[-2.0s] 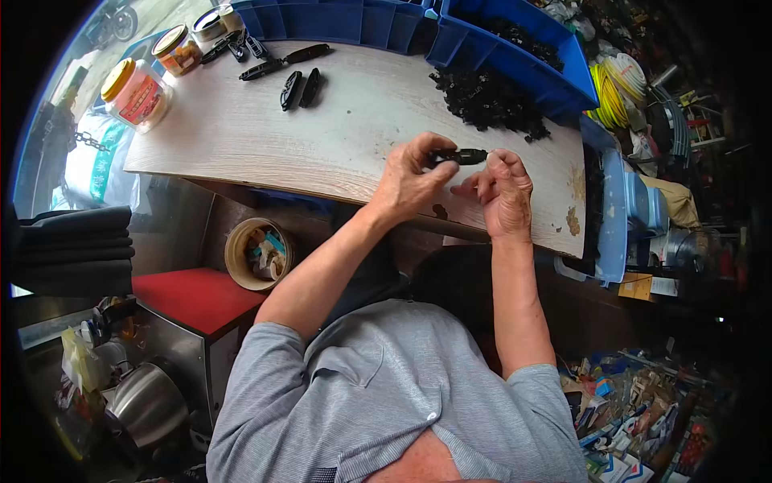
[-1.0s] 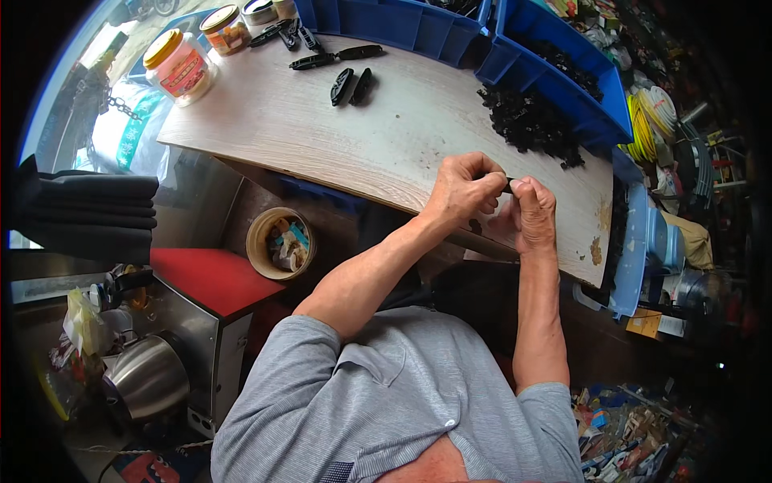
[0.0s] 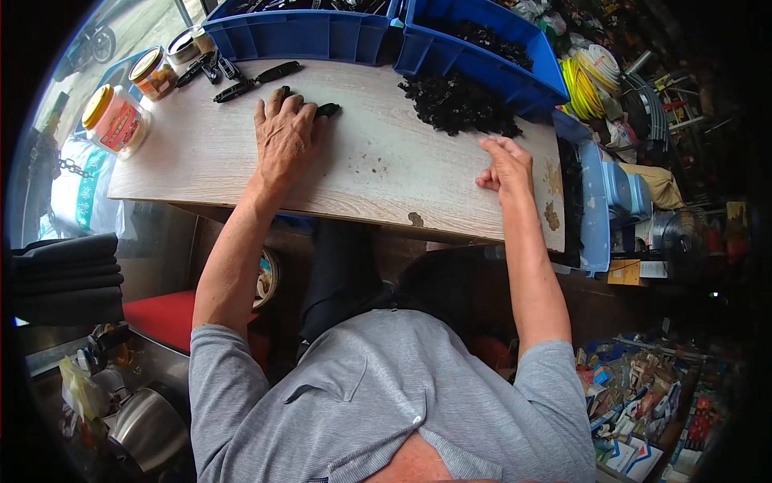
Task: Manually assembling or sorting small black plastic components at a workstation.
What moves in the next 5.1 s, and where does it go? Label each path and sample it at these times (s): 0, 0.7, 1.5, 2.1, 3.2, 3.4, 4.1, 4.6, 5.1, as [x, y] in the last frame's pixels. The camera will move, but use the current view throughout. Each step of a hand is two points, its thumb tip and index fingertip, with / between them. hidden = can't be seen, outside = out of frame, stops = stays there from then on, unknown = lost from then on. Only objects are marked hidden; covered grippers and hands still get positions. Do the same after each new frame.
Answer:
black plastic clip: [321, 114] [319, 115] [316, 118] [316, 118] [422, 177] [431, 178] [431, 174] [478, 168] hidden
small black plastic insert: hidden [472, 130] [466, 169] [451, 170] [448, 167] [446, 171] hidden hidden hidden
left hand: [320, 119]/[311, 105] [320, 119]/[311, 105] [458, 164]/[461, 156] [415, 151]/[406, 138] [426, 181]/[423, 167] [437, 184]/[436, 171] [428, 167]/[428, 173] [429, 143]/[422, 132] [431, 141]/[429, 136]
right hand: [482, 137]/[485, 142] [470, 129]/[471, 132] [474, 163]/[465, 178] [461, 169]/[462, 168] [459, 170]/[457, 165] [453, 169]/[453, 164] [444, 168]/[443, 181] [497, 165]/[491, 186] [536, 166]/[530, 173]

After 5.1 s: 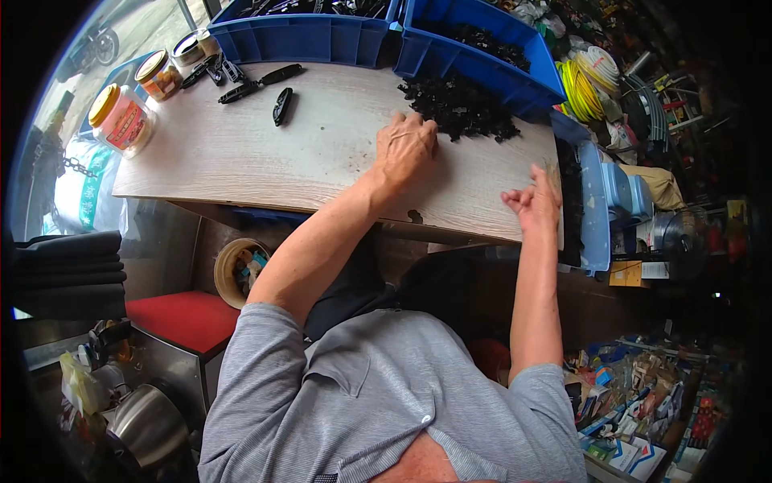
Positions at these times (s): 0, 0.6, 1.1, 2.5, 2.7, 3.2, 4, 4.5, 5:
black plastic clip: [282, 106] [282, 106] [282, 106] [301, 105] [333, 117] [378, 146] [425, 163] [426, 169] [551, 153]
small black plastic insert: hidden hidden [454, 126] [437, 153] [436, 151] [438, 149] hidden hidden hidden
left hand: [430, 141]/[428, 136] [419, 152]/[418, 150] [424, 149]/[421, 146] [296, 107]/[286, 113] [331, 119]/[321, 127] [377, 153]/[371, 144] [422, 156]/[421, 162] [423, 164]/[423, 165] [247, 105]/[246, 86]
right hand: [534, 164]/[528, 172] [457, 128]/[462, 134] [454, 120]/[457, 125] [447, 146]/[448, 148] [446, 146]/[448, 148] [450, 148]/[448, 146] [434, 153]/[436, 149] [437, 157]/[442, 176] [561, 155]/[548, 166]

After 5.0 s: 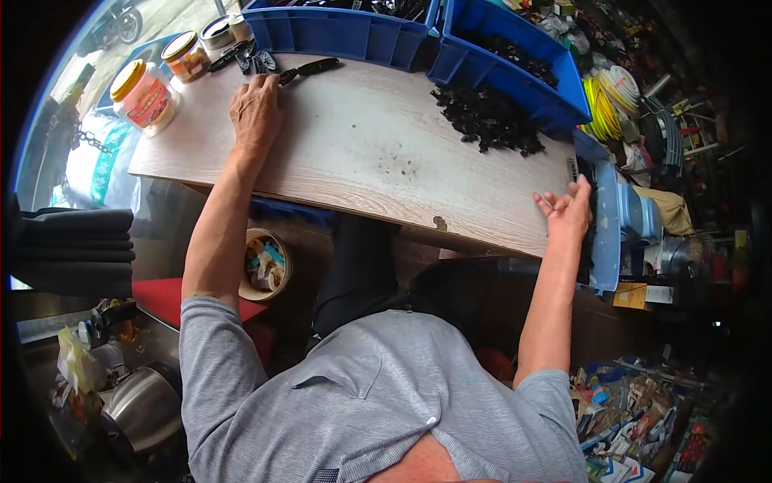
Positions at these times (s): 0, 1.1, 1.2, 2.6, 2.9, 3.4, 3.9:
black plastic clip: [281, 78] [331, 114] [331, 113] [331, 114] [339, 109] [331, 114] hidden
small black plastic insert: hidden hidden hidden [485, 149] [486, 152] [467, 167] [444, 165]
left hand: [277, 95]/[277, 75] [319, 111]/[313, 110] [319, 111]/[313, 110] [315, 107]/[309, 105] [324, 112]/[323, 106] [462, 157]/[461, 157] [373, 121]/[361, 112]
right hand: [582, 175]/[568, 185] [478, 137]/[484, 141] [478, 137]/[483, 141] [485, 137]/[488, 139] [492, 147]/[495, 150] [466, 168]/[465, 171] [458, 166]/[459, 165]

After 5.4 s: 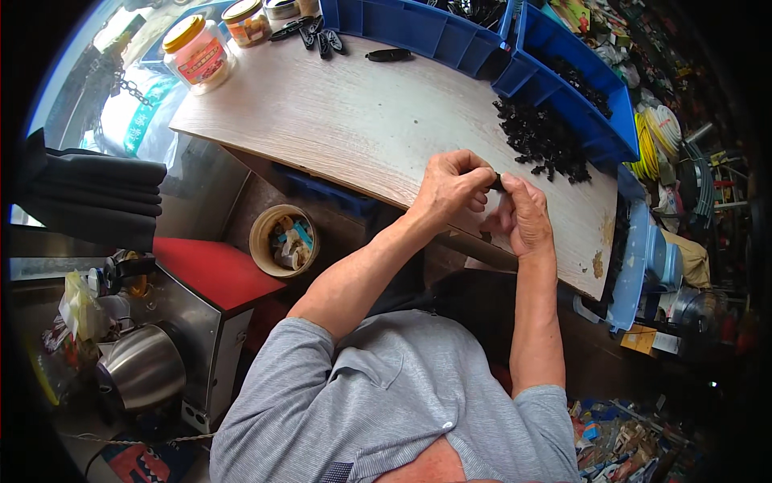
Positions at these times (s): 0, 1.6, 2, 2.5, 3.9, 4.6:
black plastic clip: [388, 56] [388, 56] [388, 56] [388, 56] [501, 186] [508, 198]
small black plastic insert: hidden [542, 175] [526, 177] [516, 186] [515, 185] hidden
left hand: [493, 172]/[490, 177] [496, 174]/[495, 165] [517, 172]/[517, 175] [499, 164]/[494, 158] [512, 190]/[509, 188] [506, 190]/[505, 197]
right hand: [508, 175]/[502, 187] [541, 170]/[541, 179] [525, 181]/[526, 176] [526, 185]/[526, 182] [523, 189]/[523, 182] [521, 187]/[522, 208]

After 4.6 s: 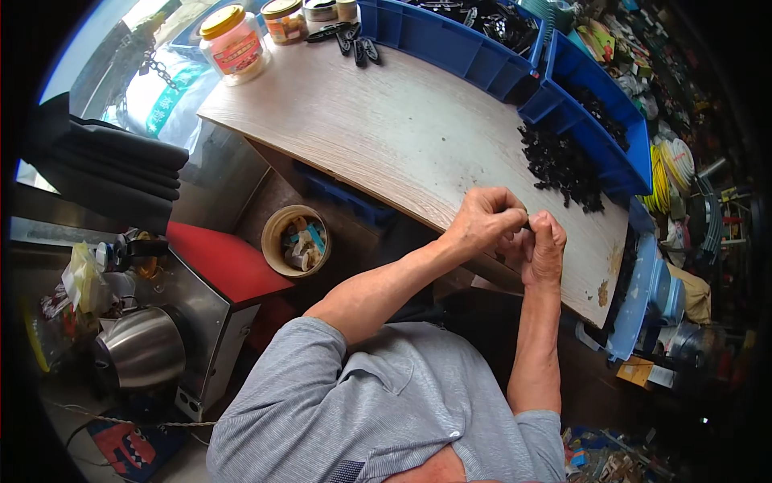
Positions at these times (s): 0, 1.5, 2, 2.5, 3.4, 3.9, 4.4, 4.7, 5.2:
black plastic clip: [523, 222] [532, 216] [536, 215] [611, 234] hidden hidden hidden hidden hidden
black plastic clip: [322, 34] hidden [394, 105] [405, 117] [452, 146] [448, 145] [448, 145] [448, 145] [453, 151]
black plastic clip: [359, 53] [380, 59] [395, 62] stops
small black plastic insert: hidden hidden hidden hidden [536, 187] [542, 187] [540, 196] [535, 199] [526, 203]
left hand: [523, 214]/[521, 220] [379, 91]/[381, 68] [382, 116]/[386, 104] [393, 126]/[401, 108] [449, 155]/[448, 137] [500, 197]/[500, 192] [532, 196]/[533, 201] [528, 199]/[525, 201] [464, 164]/[452, 150]
right hand: [537, 213]/[536, 233] [554, 217]/[545, 239] [558, 215]/[542, 240] [617, 239]/[602, 249] [542, 190]/[546, 187] [545, 190]/[547, 193] [539, 205]/[537, 199] [537, 206]/[539, 197] [540, 205]/[535, 205]

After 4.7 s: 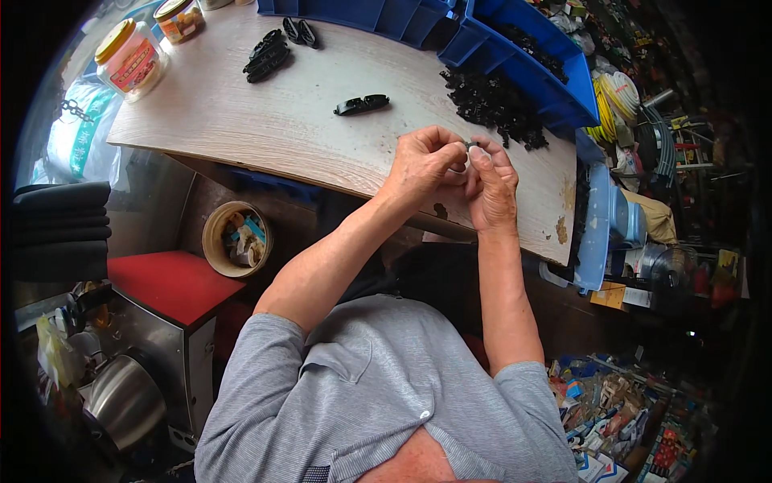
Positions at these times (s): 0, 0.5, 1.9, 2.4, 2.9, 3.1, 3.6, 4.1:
black plastic clip: [362, 105] [370, 110] [456, 159] [453, 166] hidden hidden hidden hidden
black plastic clip: [269, 66] [269, 66] [269, 66] [269, 66] [282, 62] [331, 85] [336, 93] [336, 93]
small black plastic insert: hidden hidden hidden hidden hidden hidden [507, 144] [478, 157]
left hand: [462, 146]/[460, 149] [384, 121]/[369, 109] [456, 149]/[453, 156] [448, 159]/[442, 154] [276, 75]/[269, 68] [319, 91]/[312, 80] [381, 129]/[378, 115] [474, 144]/[467, 145]
right hand: [473, 152]/[475, 142] [476, 150]/[472, 151] [472, 153]/[471, 151] [473, 157]/[475, 178] [566, 169]/[558, 176] [532, 151]/[531, 158] [505, 148]/[508, 153] [474, 161]/[475, 162]

